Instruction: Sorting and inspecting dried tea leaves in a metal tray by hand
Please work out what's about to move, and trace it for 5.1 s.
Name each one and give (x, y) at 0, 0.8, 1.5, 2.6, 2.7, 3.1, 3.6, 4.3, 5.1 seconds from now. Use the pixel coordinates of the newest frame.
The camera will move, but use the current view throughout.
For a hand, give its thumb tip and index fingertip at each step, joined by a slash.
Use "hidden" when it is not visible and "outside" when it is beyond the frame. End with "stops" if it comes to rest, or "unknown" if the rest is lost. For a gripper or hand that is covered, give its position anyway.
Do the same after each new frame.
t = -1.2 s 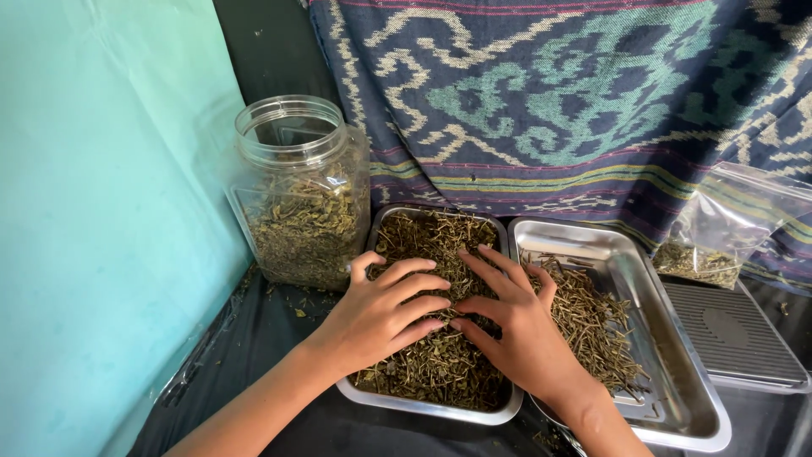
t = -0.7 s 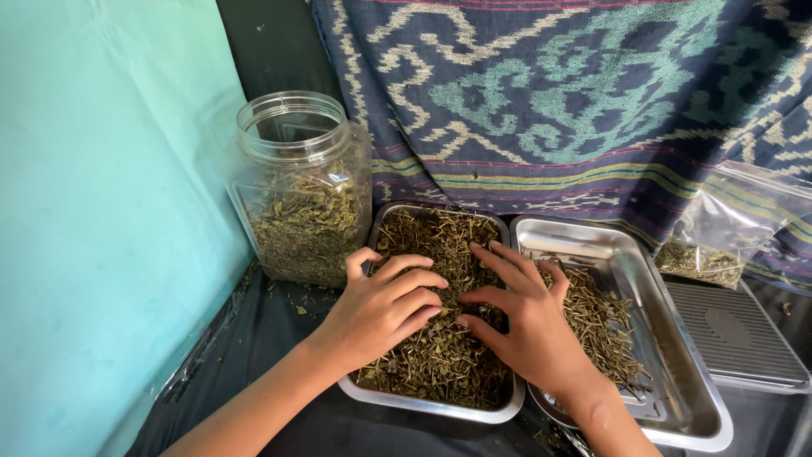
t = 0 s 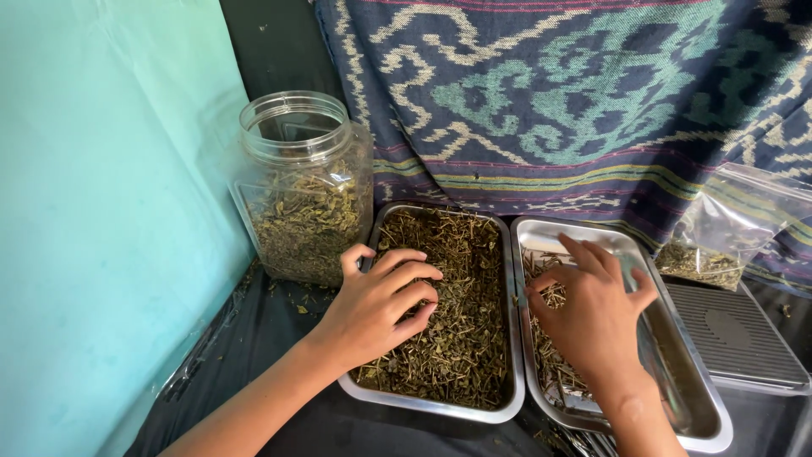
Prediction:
dried tea stem: hidden hidden hidden hidden hidden hidden (452, 320) (454, 313) (543, 285)
left hand: (436, 303)/(431, 302) (428, 299)/(432, 297) (430, 301)/(432, 301) (433, 307)/(426, 307) (433, 306)/(426, 306) (436, 309)/(436, 303) (450, 324)/(443, 311) (445, 311)/(438, 307) (439, 304)/(433, 301)
right hand: (534, 299)/(529, 297) (529, 297)/(524, 290) (480, 320)/(477, 324) (472, 320)/(463, 306) (469, 325)/(457, 309) (467, 322)/(466, 315) (453, 331)/(453, 324) (461, 320)/(460, 318) (534, 282)/(547, 294)

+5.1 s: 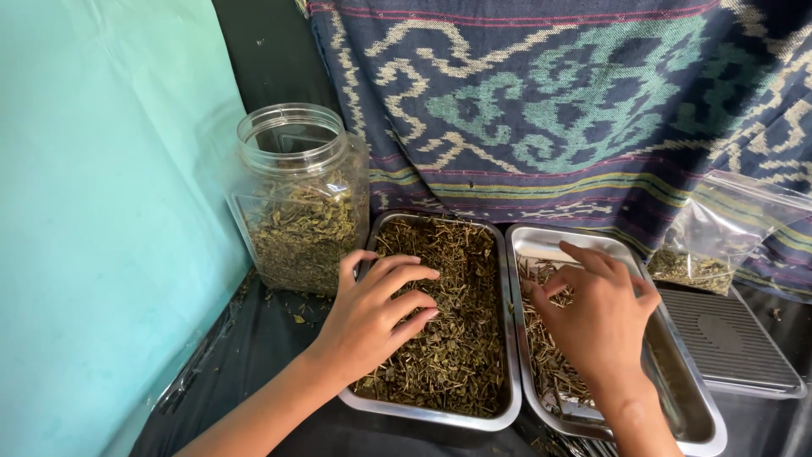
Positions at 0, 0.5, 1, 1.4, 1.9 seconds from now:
dried tea stem: hidden (449, 327) (511, 292) hidden hidden
right hand: (529, 288)/(542, 301) (450, 339)/(443, 325) (510, 295)/(516, 290) (521, 286)/(542, 282) (493, 321)/(486, 318)

